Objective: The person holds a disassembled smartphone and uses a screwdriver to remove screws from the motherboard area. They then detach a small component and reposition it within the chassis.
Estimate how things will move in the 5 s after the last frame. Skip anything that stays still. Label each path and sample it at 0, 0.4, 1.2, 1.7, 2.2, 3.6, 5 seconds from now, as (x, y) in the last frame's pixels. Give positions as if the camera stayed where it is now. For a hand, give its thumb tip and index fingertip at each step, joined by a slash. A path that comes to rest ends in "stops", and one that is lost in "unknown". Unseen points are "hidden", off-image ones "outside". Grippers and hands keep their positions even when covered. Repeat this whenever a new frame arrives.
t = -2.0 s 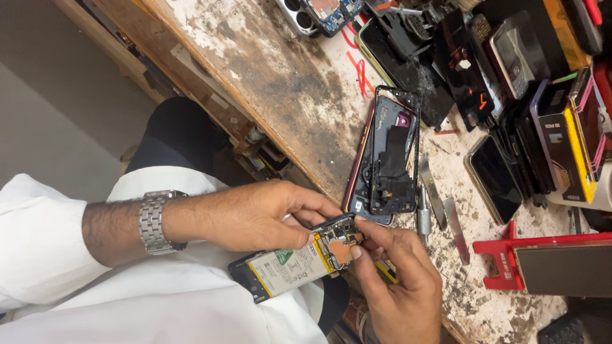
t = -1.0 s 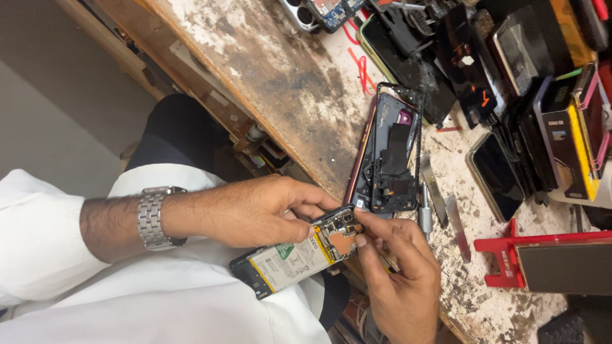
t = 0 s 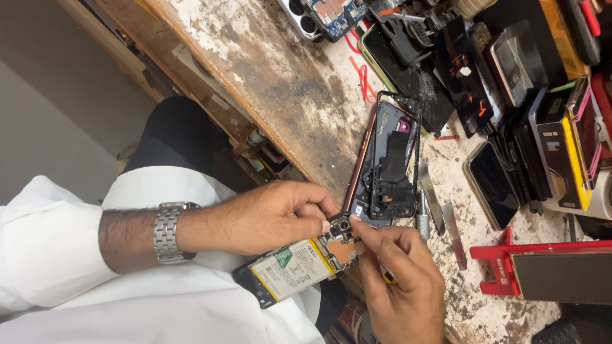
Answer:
opened smartphone chassis with battery: (297, 263) (298, 263) (302, 267) (301, 269) (297, 273) (297, 261) (312, 264)
phone motherboard with copper shield: (340, 247) (341, 248) (346, 253) (345, 260) (344, 267) (334, 249) (356, 246)
small black camera module: (341, 226) (344, 227) hidden hidden hidden hidden (429, 250)
left hand: (321, 228)/(331, 225) (324, 232)/(340, 224) (320, 247)/(328, 241) (322, 249)/(332, 246) (323, 255)/(331, 252) (317, 237)/(326, 232) (324, 247)/(358, 214)
right hand: (363, 254)/(358, 220) (355, 259)/(360, 234) (360, 235)/(355, 222) (360, 239)/(359, 228) (359, 245)/(359, 238) (446, 255)/(450, 248) (377, 264)/(383, 235)

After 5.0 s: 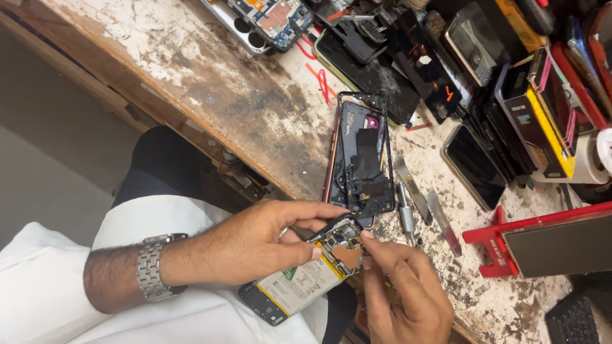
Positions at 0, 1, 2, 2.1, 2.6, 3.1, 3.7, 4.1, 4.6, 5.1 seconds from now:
opened smartphone chassis with battery: (302, 272) (295, 284) (298, 277) (298, 276) (300, 276) (299, 277) (298, 277) (294, 276) stops
phone motherboard with copper shield: (343, 248) (334, 260) (332, 256) (332, 255) (334, 257) (334, 257) (333, 256) (330, 254) (329, 253) (322, 251)
left hand: (311, 253)/(342, 215) (317, 245)/(325, 235) (310, 236)/(322, 228) (310, 236)/(321, 228) (310, 239)/(322, 234) (304, 242)/(319, 232) (306, 242)/(322, 235) (307, 238)/(321, 233) (313, 234)/(318, 233) (305, 234)/(327, 226)
right hand: (368, 263)/(368, 234) (342, 281)/(354, 247) (357, 285)/(371, 267) (356, 285)/(370, 267) (359, 273)/(370, 268) (358, 273)/(370, 267) (354, 274)/(362, 257) (358, 263)/(359, 250) (357, 258)/(357, 247) (352, 254)/(349, 244)

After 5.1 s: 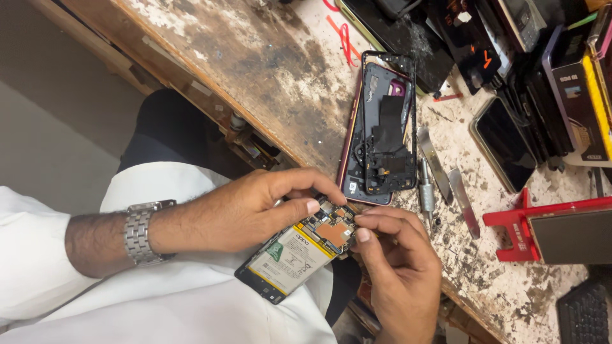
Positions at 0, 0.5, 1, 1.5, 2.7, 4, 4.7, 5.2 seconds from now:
opened smartphone chassis with battery: (298, 248) (298, 250) (301, 249) (301, 247) (300, 246) (300, 246) (312, 265) (311, 269)
phone motherboard with copper shield: (333, 227) (330, 227) (333, 226) (334, 225) (332, 226) (332, 222) (345, 232) (345, 237)
left hand: (316, 210)/(340, 201) (312, 209)/(336, 200) (315, 206)/(333, 202) (319, 204)/(328, 202) (323, 204)/(322, 201) (305, 197)/(324, 192) (321, 206)/(330, 205) (319, 210)/(344, 207)
right hand: (363, 232)/(360, 222) (361, 238)/(358, 222) (351, 237)/(362, 224) (356, 232)/(366, 223) (359, 231)/(361, 221) (360, 239)/(363, 216) (377, 248)/(377, 224) (379, 252)/(379, 233)

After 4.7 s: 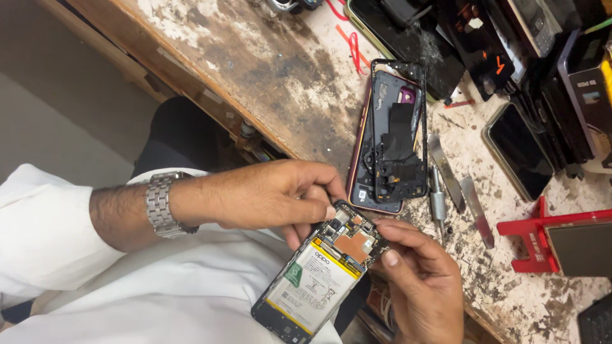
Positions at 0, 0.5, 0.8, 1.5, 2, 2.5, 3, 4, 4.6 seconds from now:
left hand: (329, 214)/(338, 213) (327, 218)/(352, 215) (321, 219)/(345, 214) (325, 223)/(343, 216) (326, 217)/(342, 209) (320, 231)/(348, 209) (320, 234)/(350, 212) stops
right hand: (387, 256)/(386, 233) (388, 261)/(388, 242) (385, 261)/(383, 241) (386, 263)/(384, 244) (389, 255)/(391, 230) (390, 257)/(391, 235) (361, 258)/(379, 222) (360, 246)/(383, 222) (370, 252)/(389, 235)

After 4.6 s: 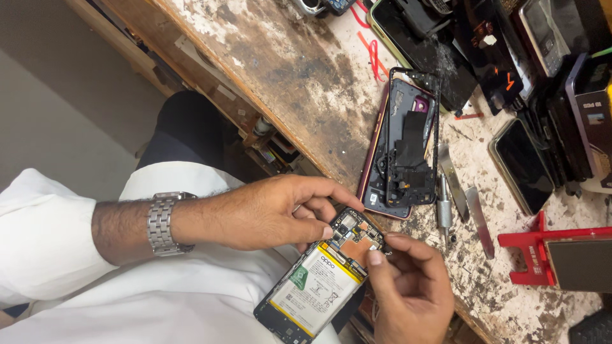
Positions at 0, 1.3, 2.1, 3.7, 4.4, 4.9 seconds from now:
opened smartphone chassis with battery: (321, 276) (322, 277) (316, 279) hidden (328, 265) (329, 272)
left hand: (329, 236)/(361, 210) (350, 232)/(352, 231) (344, 223)/(342, 232) unknown
right hand: (374, 254)/(393, 239) (370, 260)/(394, 239) (357, 263)/(392, 243) unknown

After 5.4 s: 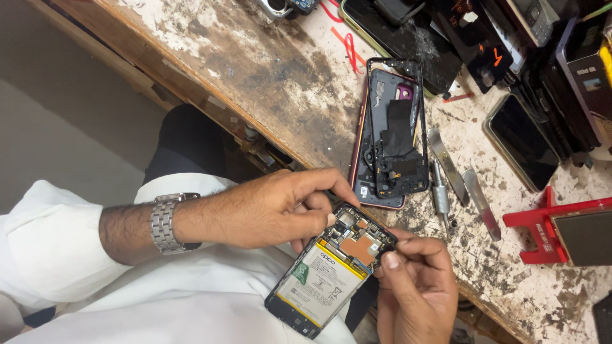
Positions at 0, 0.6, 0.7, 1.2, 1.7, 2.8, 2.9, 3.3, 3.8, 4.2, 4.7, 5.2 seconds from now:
opened smartphone chassis with battery: (330, 271) (327, 265) (328, 264) (330, 266) (330, 267) (326, 261) (326, 261) (322, 265) (318, 268) (320, 262) (311, 277) (309, 279)
phone motherboard with copper shield: (360, 241) (356, 233) (358, 232) (359, 235) (359, 234) (371, 234) (371, 235) (367, 239) (363, 240) (377, 249) (367, 270) (361, 272)
left hand: (327, 222)/(352, 208) (328, 206)/(343, 203) (332, 205)/(343, 203) (345, 202)/(346, 207) (344, 199)/(346, 205) (329, 243)/(380, 183) (328, 242)/(381, 183) (346, 223)/(384, 197) (340, 223)/(367, 211) (359, 221)/(388, 214) (358, 245)/(381, 234) (349, 271)/(380, 236)
right hand: (391, 258)/(404, 247) (377, 253)/(398, 239) (379, 253)/(399, 240) (390, 248)/(402, 241) (386, 246)/(404, 239) (397, 254)/(403, 217) (398, 254)/(402, 217) (396, 262)/(395, 222) (394, 272)/(384, 227) (411, 288)/(405, 236) (391, 303)/(380, 253) (384, 309)/(369, 256)

